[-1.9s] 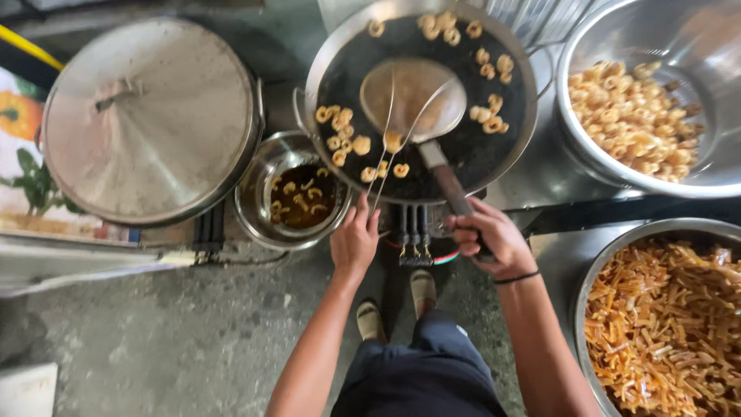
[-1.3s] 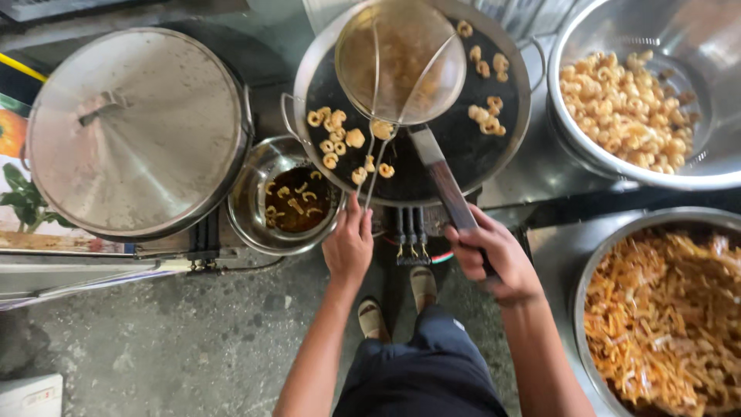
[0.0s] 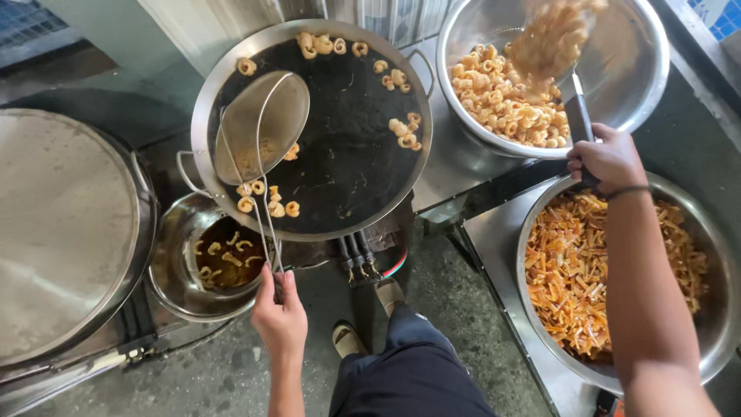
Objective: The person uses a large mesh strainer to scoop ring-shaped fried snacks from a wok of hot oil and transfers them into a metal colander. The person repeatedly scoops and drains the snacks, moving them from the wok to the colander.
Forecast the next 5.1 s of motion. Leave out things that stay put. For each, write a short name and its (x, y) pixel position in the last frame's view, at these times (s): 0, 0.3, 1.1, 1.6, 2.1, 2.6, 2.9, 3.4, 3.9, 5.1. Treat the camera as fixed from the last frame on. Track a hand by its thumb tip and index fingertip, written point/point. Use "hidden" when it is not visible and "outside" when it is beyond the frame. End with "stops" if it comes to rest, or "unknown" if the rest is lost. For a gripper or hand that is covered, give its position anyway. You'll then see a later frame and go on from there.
fine mesh skimmer with wire handle: (262, 148) (267, 151) (271, 173) (261, 179) (247, 178) (240, 179) (244, 176) (230, 185) (216, 191) (153, 148)
wire spider strainer with dark wooden handle: (571, 83) (587, 74) (382, 19) (339, 51) (396, 53) (391, 114) (359, 148) (341, 136) (333, 194) (346, 156)
scoopful of golden fried snack rings: (552, 39) (532, 88) hidden hidden hidden hidden hidden hidden hidden hidden
left hand: (288, 272)/(269, 261) (289, 273)/(269, 263) (298, 295)/(278, 282) (298, 302)/(279, 291) (288, 305)/(271, 295) (275, 307)/(261, 297) (269, 308)/(255, 296) (257, 319)/(243, 306) (253, 329)/(238, 317) (204, 286)/(196, 275)
right hand: (570, 147)/(567, 135) (593, 148)/(596, 134) (447, 89)/(432, 59) (419, 100)/(400, 78) (458, 124)/(449, 92) (457, 190)/(453, 159) (419, 228)/(415, 196) (387, 233)/(383, 197) (372, 271)/(364, 250) (399, 225)/(387, 204)

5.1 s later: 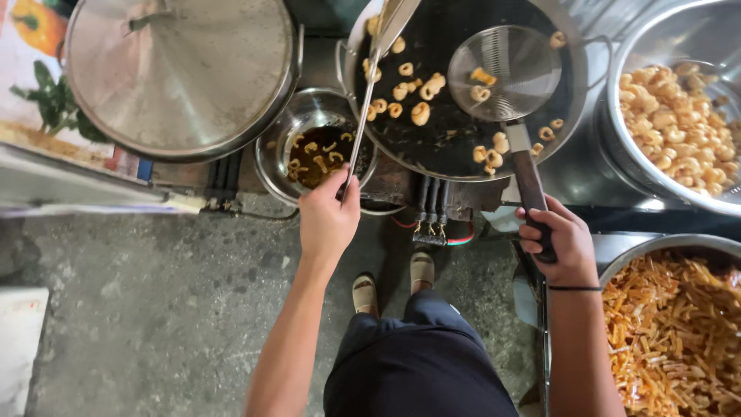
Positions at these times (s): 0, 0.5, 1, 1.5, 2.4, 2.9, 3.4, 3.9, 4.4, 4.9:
fine mesh skimmer with wire handle: (384, 35) (322, 39) (321, 28) (414, 50) (413, 64) (389, 61) (377, 73) (374, 100) (391, 109) (419, 120)
wire spider strainer with dark wooden handle: (514, 125) (406, 98) (452, 91) (616, 48) (508, 11) (464, 42) (448, 80) (519, 78) (548, 91) (583, 124)
scoopful of golden fried snack rings: hidden hidden hidden hidden hidden hidden (440, 114) (458, 120) (470, 133) (480, 144)
left hand: (354, 177)/(349, 166) (321, 168)/(316, 163) (319, 177)/(315, 174) (389, 180)/(387, 179) (405, 204)/(397, 199) (387, 217)/(382, 214) (366, 232)/(360, 227) (361, 238)/(357, 233) (366, 233)/(363, 229) (386, 241)/(383, 238)
right hand: (534, 211)/(526, 187) (449, 197)/(450, 162) (488, 191)/(486, 153) (622, 148)/(633, 119) (539, 78)/(532, 57) (530, 100)/(514, 69) (526, 137)/(504, 106) (599, 152)/(589, 119) (654, 138)/(628, 111) (671, 180)/(661, 155)

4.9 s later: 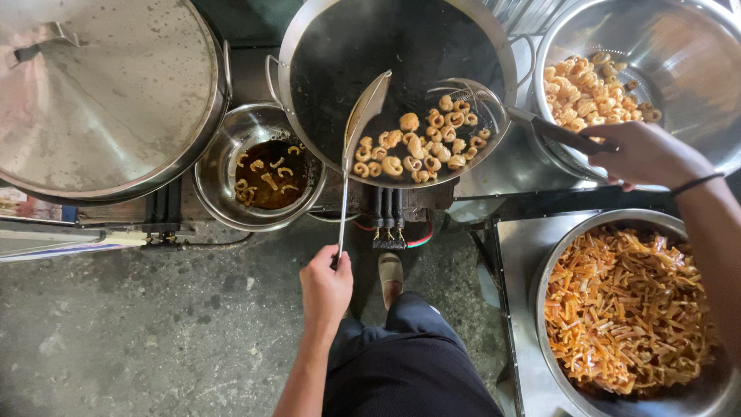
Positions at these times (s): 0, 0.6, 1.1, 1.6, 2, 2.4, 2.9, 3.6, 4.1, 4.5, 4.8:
fine mesh skimmer with wire handle: (360, 127) (369, 125) (356, 101) (358, 57) (336, 65) (322, 78) (334, 86) (359, 50) (398, 59) (413, 61) (416, 77)
wire spider strainer with dark wooden handle: (513, 115) (480, 155) (429, 160) (412, 111) (436, 120) (437, 154) (405, 165) (405, 127) (441, 132) (462, 113) (457, 124)
scoopful of golden fried snack rings: (424, 142) (411, 147) (386, 133) (385, 78) (408, 82) (403, 123) (367, 125) (379, 82) (417, 89) (439, 48) (436, 55)
left hand: (345, 250)/(342, 247) (355, 243)/(352, 241) (347, 224)/(345, 223) (341, 186)/(337, 184) (324, 194)/(319, 191) (310, 191)/(307, 190) (322, 201)/(319, 200) (333, 194)/(325, 185) (355, 171)/(346, 170) (376, 192)/(358, 174) (381, 194)/(363, 177)
right hand: (592, 159)/(581, 137) (541, 191)/(533, 181) (475, 200)/(465, 198) (449, 156)/(438, 150) (478, 182)/(466, 167) (478, 214)/(469, 197) (440, 211)/(427, 203) (440, 192)/(429, 179) (479, 204)/(466, 187) (498, 203)/(485, 192) (485, 211)/(474, 198)

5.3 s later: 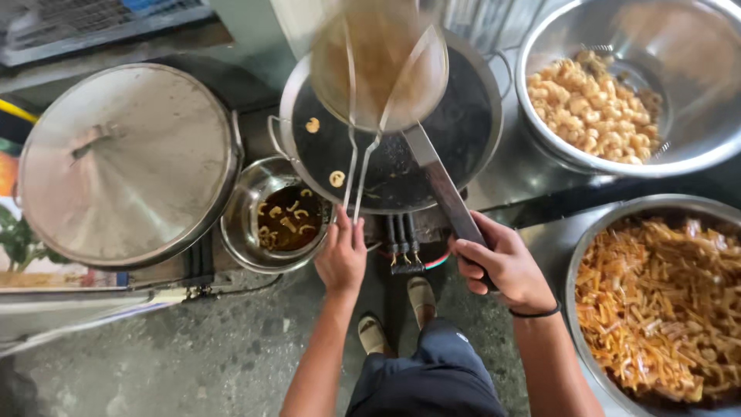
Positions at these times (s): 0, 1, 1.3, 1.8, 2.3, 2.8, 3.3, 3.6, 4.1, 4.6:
fine mesh skimmer with wire handle: (374, 88) (361, 89) (372, 139) (351, 88) (357, 136) (336, 137) (262, 120) (273, 112) (327, 122) (383, 130)
wire spider strainer with dark wooden handle: (416, 137) (403, 135) (406, 167) (481, 144) (665, 120) (573, 76) (350, 110) (339, 136) (366, 158) (418, 171)
scoopful of golden fried snack rings: (381, 58) (364, 62) (383, 126) (461, 90) (629, 111) hidden hidden hidden hidden hidden
pair of small fried snack rings: (325, 152) (325, 152) (325, 152) (325, 152) (325, 152) (325, 152) (325, 152) (325, 152) (337, 121) (410, 126)
left hand: (358, 227)/(341, 213) (349, 223)/(331, 211) (353, 229)/(338, 219) (348, 227)/(332, 215) (354, 257)/(343, 247) (343, 254)/(334, 246) (293, 241)/(282, 235) (292, 235)/(281, 228) (323, 222)/(309, 213) (357, 229)/(345, 215)
right hand: (463, 248)/(453, 224) (451, 240)/(445, 229) (433, 233)/(426, 225) (509, 224)/(506, 215) (660, 185)/(665, 178) (577, 175)/(577, 155) (385, 169)/(381, 157) (359, 190)/(356, 183) (395, 218)/(390, 209) (446, 237)/(439, 226)

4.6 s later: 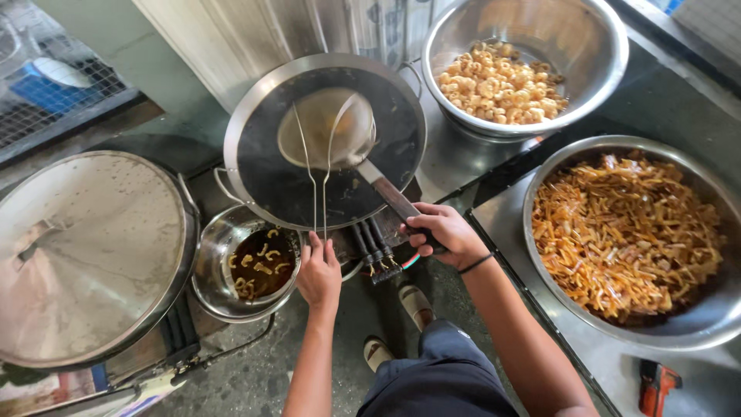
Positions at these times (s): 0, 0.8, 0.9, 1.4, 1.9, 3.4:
fine mesh skimmer with wire handle: (324, 144) (297, 147) (305, 167) (287, 124) (398, 112) (609, 241)
wire spider strainer with dark wooden handle: (366, 169) (350, 159) (356, 173) (431, 112) (551, 99) (641, 273)
pair of small fried snack rings: (340, 125) (316, 117) (334, 141) (407, 68) hidden hidden
left hand: (330, 241)/(314, 232) (321, 247)/(302, 243) (329, 250)/(310, 246) (325, 224)/(306, 222) (392, 213)/(375, 202) (452, 318)/(444, 318)
right hand: (410, 220)/(401, 212) (410, 213)/(395, 207) (409, 212)/(396, 209) (488, 166)/(474, 161) (565, 167)/(568, 144) (610, 327)/(641, 327)

